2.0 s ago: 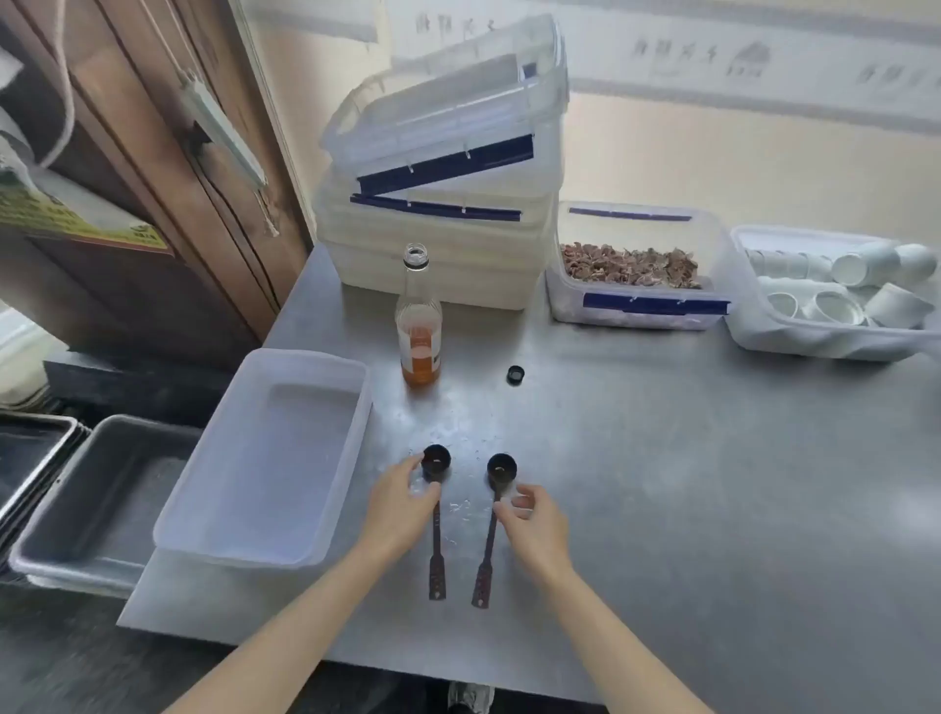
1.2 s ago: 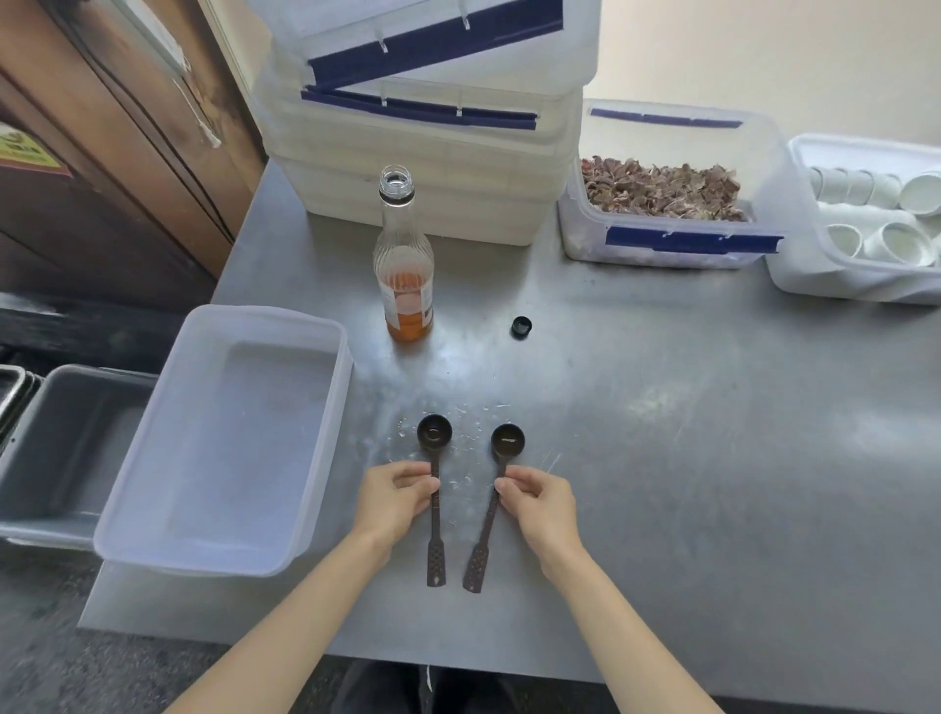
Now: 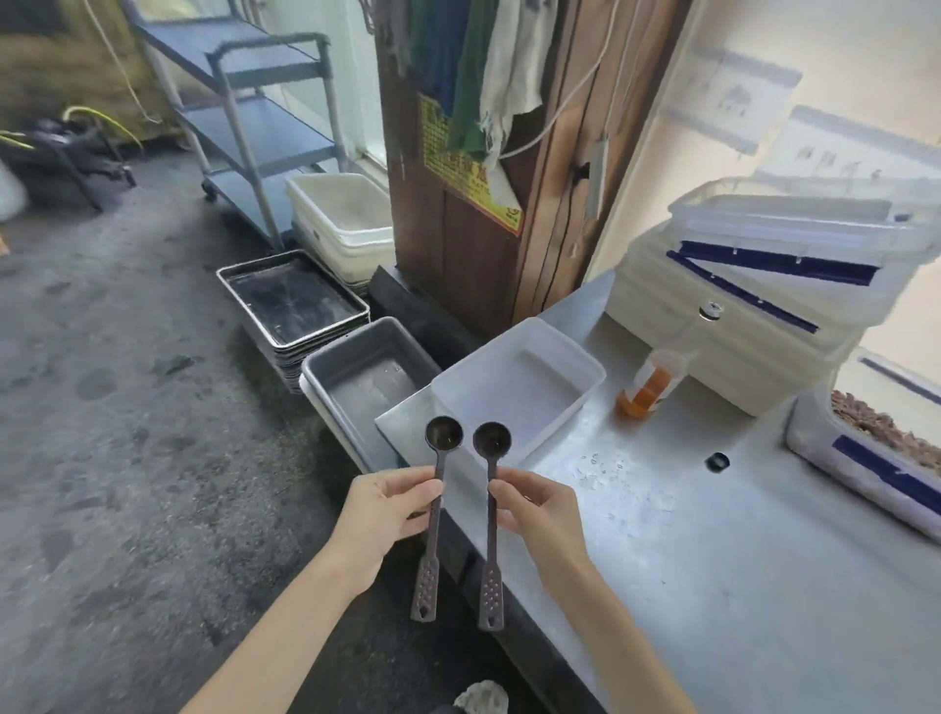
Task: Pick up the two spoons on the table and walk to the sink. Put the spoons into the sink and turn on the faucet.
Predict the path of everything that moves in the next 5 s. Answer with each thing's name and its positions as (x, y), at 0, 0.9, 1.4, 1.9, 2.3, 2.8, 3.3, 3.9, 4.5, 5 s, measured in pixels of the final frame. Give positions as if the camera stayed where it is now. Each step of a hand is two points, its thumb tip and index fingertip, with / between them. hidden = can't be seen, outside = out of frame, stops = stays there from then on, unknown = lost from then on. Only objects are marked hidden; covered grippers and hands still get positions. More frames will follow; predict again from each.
dark brown long-handled measuring spoon: (434, 518) outside outside hidden hidden hidden hidden outside hidden hidden
dark brown long-handled measuring spoon: (491, 526) outside outside hidden hidden hidden hidden outside outside outside
left hand: (439, 490)/(448, 476) outside outside unknown
right hand: (494, 486)/(484, 481) outside outside unknown

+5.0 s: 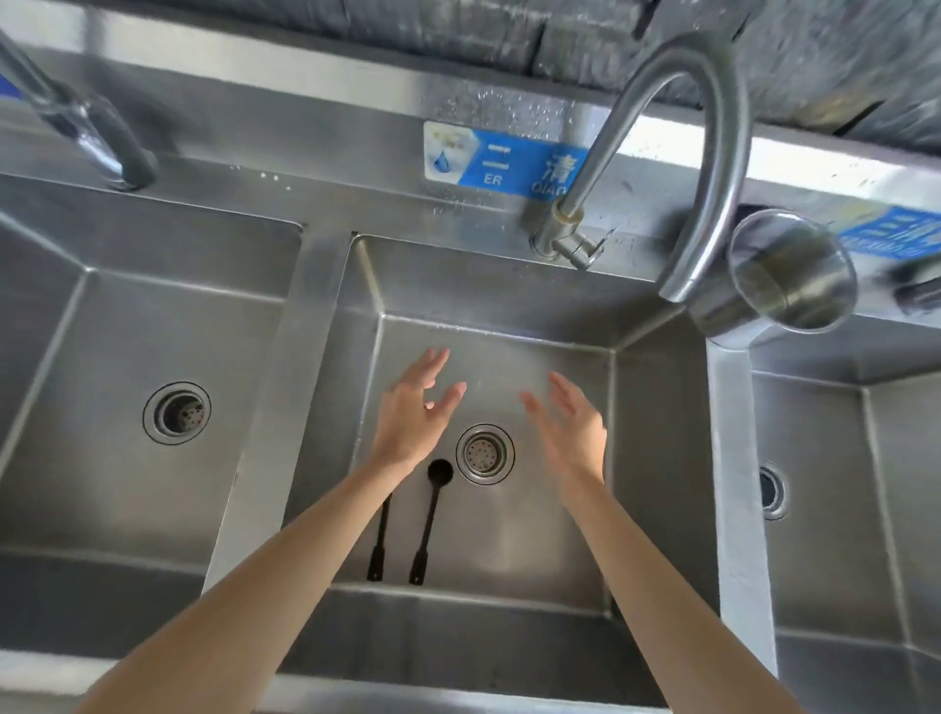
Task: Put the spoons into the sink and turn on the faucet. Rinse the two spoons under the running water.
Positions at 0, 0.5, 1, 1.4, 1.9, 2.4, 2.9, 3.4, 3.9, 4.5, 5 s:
dark brown long-handled measuring spoon: (429, 521) (429, 521) (429, 521) (429, 521) (429, 521) (429, 521) (429, 521) (429, 521) (429, 518) (471, 480) (533, 470)
left hand: (462, 384)/(446, 347) (569, 233)/(544, 190) (582, 227)/(571, 214) (573, 232)/(561, 215) (565, 233)/(558, 216) (568, 231)/(560, 208) (570, 240)/(558, 195) (466, 414)/(460, 397) (430, 509)/(431, 501) (468, 474)/(475, 464) (537, 462)/(556, 460)
right hand: (523, 389)/(548, 371) (605, 259)/(606, 225) (596, 246)/(605, 242) (599, 248)/(602, 238) (598, 255)/(604, 243) (598, 253)/(610, 237) (591, 279)/(613, 238) (530, 414)/(525, 403) (436, 503)/(435, 501) (482, 468)/(476, 466) (556, 458)/(543, 456)

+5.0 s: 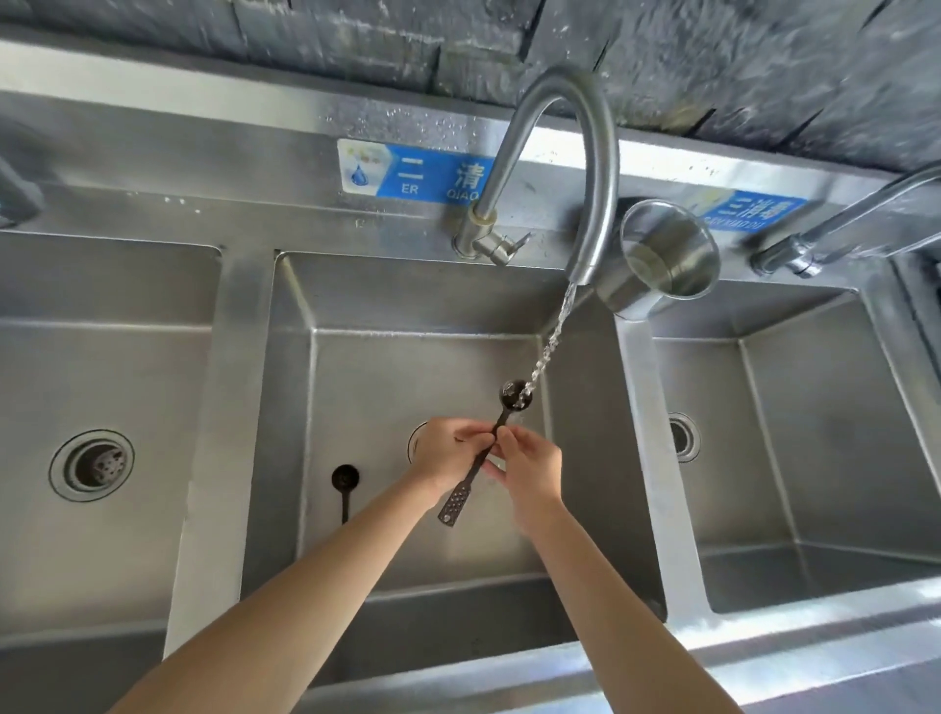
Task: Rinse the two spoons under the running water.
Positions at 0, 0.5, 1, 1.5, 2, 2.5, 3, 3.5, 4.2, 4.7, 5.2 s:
dark brown long-handled measuring spoon: (484, 452) (526, 410) (504, 488) (474, 455) (457, 438) (457, 436) (454, 431) (452, 435) (451, 444) (455, 438) (474, 420)
left hand: (486, 444)/(502, 439) (532, 409)/(547, 395) (513, 489)/(511, 465) (445, 491)/(440, 476) (426, 469)/(419, 451) (414, 450)/(410, 445) (411, 446)/(406, 443) (406, 449)/(402, 444) (406, 458)/(403, 455) (396, 469)/(391, 445) (404, 456)/(394, 431)
right hand: (502, 438)/(490, 438) (525, 388)/(518, 388) (521, 437)/(522, 408) (518, 417)/(518, 396) (504, 412)/(499, 387) (514, 416)/(506, 411) (512, 417)/(500, 398) (502, 424)/(498, 403) (524, 390)/(512, 398) (520, 415)/(510, 400) (544, 421)/(531, 381)

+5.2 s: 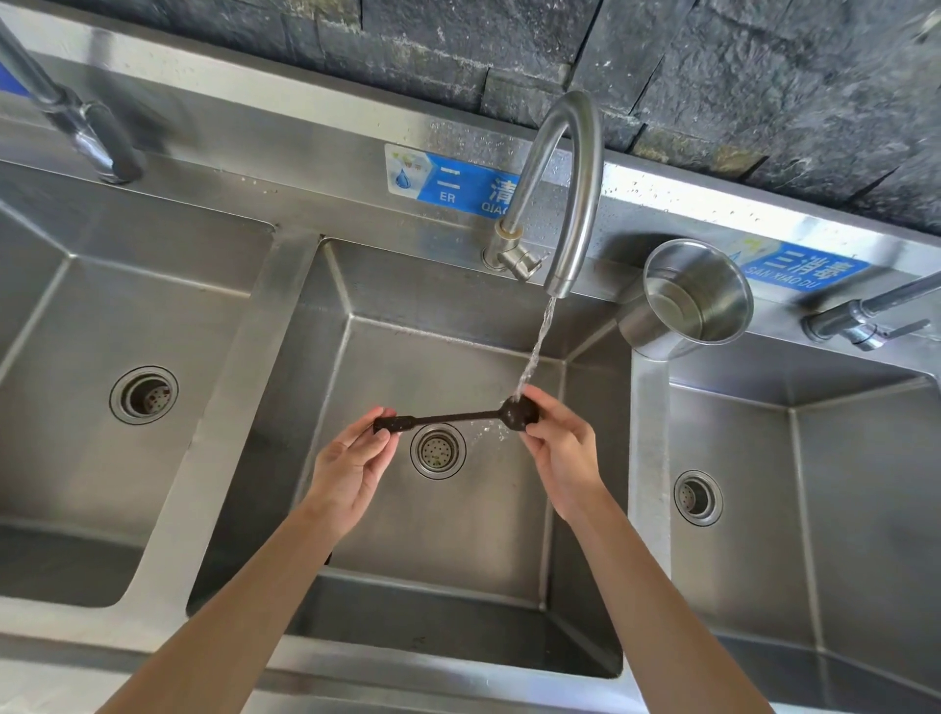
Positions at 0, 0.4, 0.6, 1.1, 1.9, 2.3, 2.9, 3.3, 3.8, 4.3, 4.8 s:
dark brown long-handled measuring spoon: (456, 418) (520, 404) (557, 407) (563, 417) (428, 411) (480, 426) (535, 477) (506, 500) (503, 523) (496, 533) (496, 533)
left hand: (387, 439)/(386, 415) (448, 426)/(449, 399) (480, 424)/(483, 397) (487, 403)/(496, 415) (350, 392)/(358, 409) (405, 437)/(409, 432) (481, 526)/(490, 530) (467, 551)/(470, 541) (476, 576)/(479, 573) (473, 556)/(467, 545) (364, 492)/(350, 475)
right hand: (529, 436)/(523, 394) (594, 429)/(587, 385) (632, 438)/(626, 392) (642, 415)/(632, 422) (499, 416)/(490, 427) (542, 415)/(550, 407) (582, 429)/(586, 429) (534, 470)/(541, 461) (521, 492)/(522, 486) (528, 490)/(535, 482) (416, 474)/(429, 466)

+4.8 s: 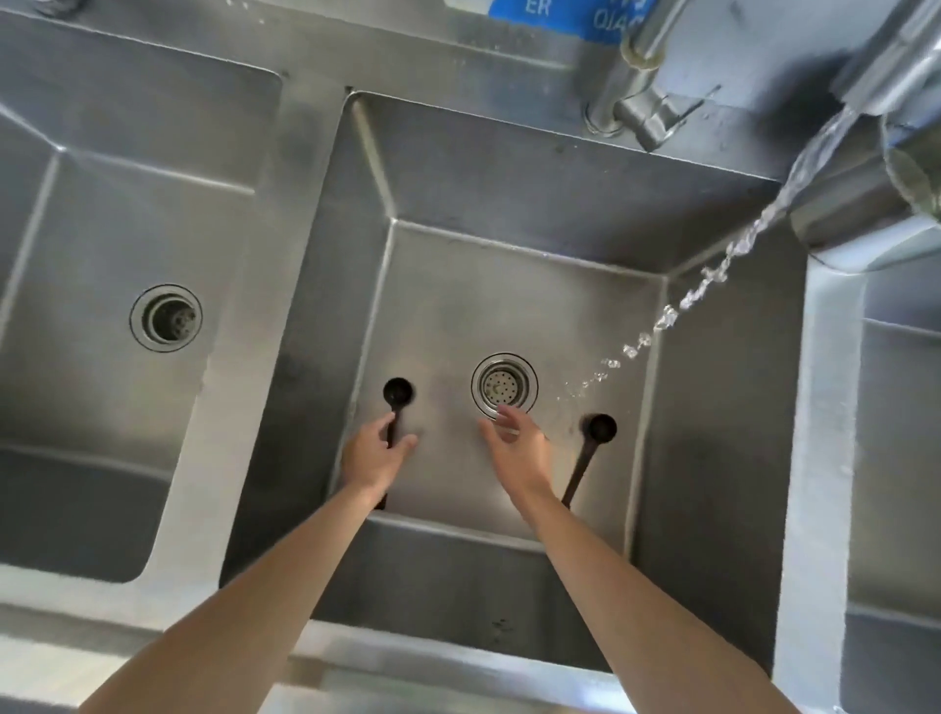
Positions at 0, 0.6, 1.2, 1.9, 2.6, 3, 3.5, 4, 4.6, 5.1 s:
dark brown long-handled measuring spoon: (390, 439) (394, 440) (523, 419) (644, 347) (697, 311) (568, 375) (533, 401) (517, 397) (513, 401) (540, 384)
left hand: (418, 438)/(400, 416) (394, 442)/(398, 432) (523, 419)/(526, 407) (632, 371)/(626, 356) (592, 353)/(589, 337) (485, 395)/(482, 379) (454, 430)/(457, 408) (438, 417)/(438, 395) (436, 436)/(431, 407) (454, 414)/(451, 383)
right hand: (481, 419)/(494, 408) (397, 429)/(403, 422) (534, 407)/(532, 395) (664, 320)/(659, 303) (706, 309)/(713, 302) (584, 370)/(600, 366) (600, 388)/(613, 358) (584, 391)/(583, 363) (614, 365)/(602, 340) (648, 387)/(627, 332)

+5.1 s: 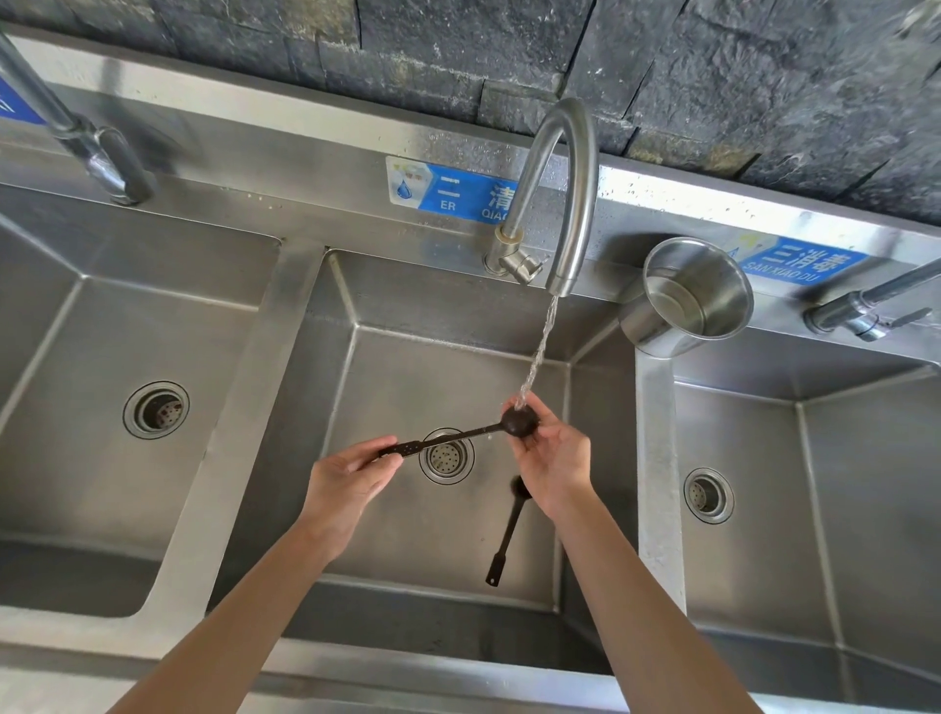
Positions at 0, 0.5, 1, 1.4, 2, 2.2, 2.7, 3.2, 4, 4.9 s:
dark brown long-handled measuring spoon: (456, 437) (454, 440) (460, 435) (508, 419) (550, 433) (530, 461) (485, 515) (463, 521) (471, 481) (497, 473)
dark brown long-handled measuring spoon: (509, 530) (509, 530) (509, 530) (509, 530) (509, 530) (509, 530) (509, 530) (515, 527) (520, 492) (557, 485)
left hand: (398, 462)/(396, 441) (393, 452)/(397, 459) (399, 454)/(398, 443) (450, 439)/(447, 417) (485, 448)/(491, 446) (482, 481)/(484, 476) (487, 534)/(490, 527) (464, 540)/(466, 533) (475, 501)/(480, 498) (499, 504)/(513, 493)
right hand: (532, 438)/(518, 401) (517, 416)/(516, 408) (520, 426)/(518, 403) (575, 412)/(575, 392) (618, 415)/(611, 395) (576, 416)/(575, 427) (523, 472)/(522, 473) (513, 512)/(512, 521) (517, 472)/(513, 474) (549, 453)/(544, 453)

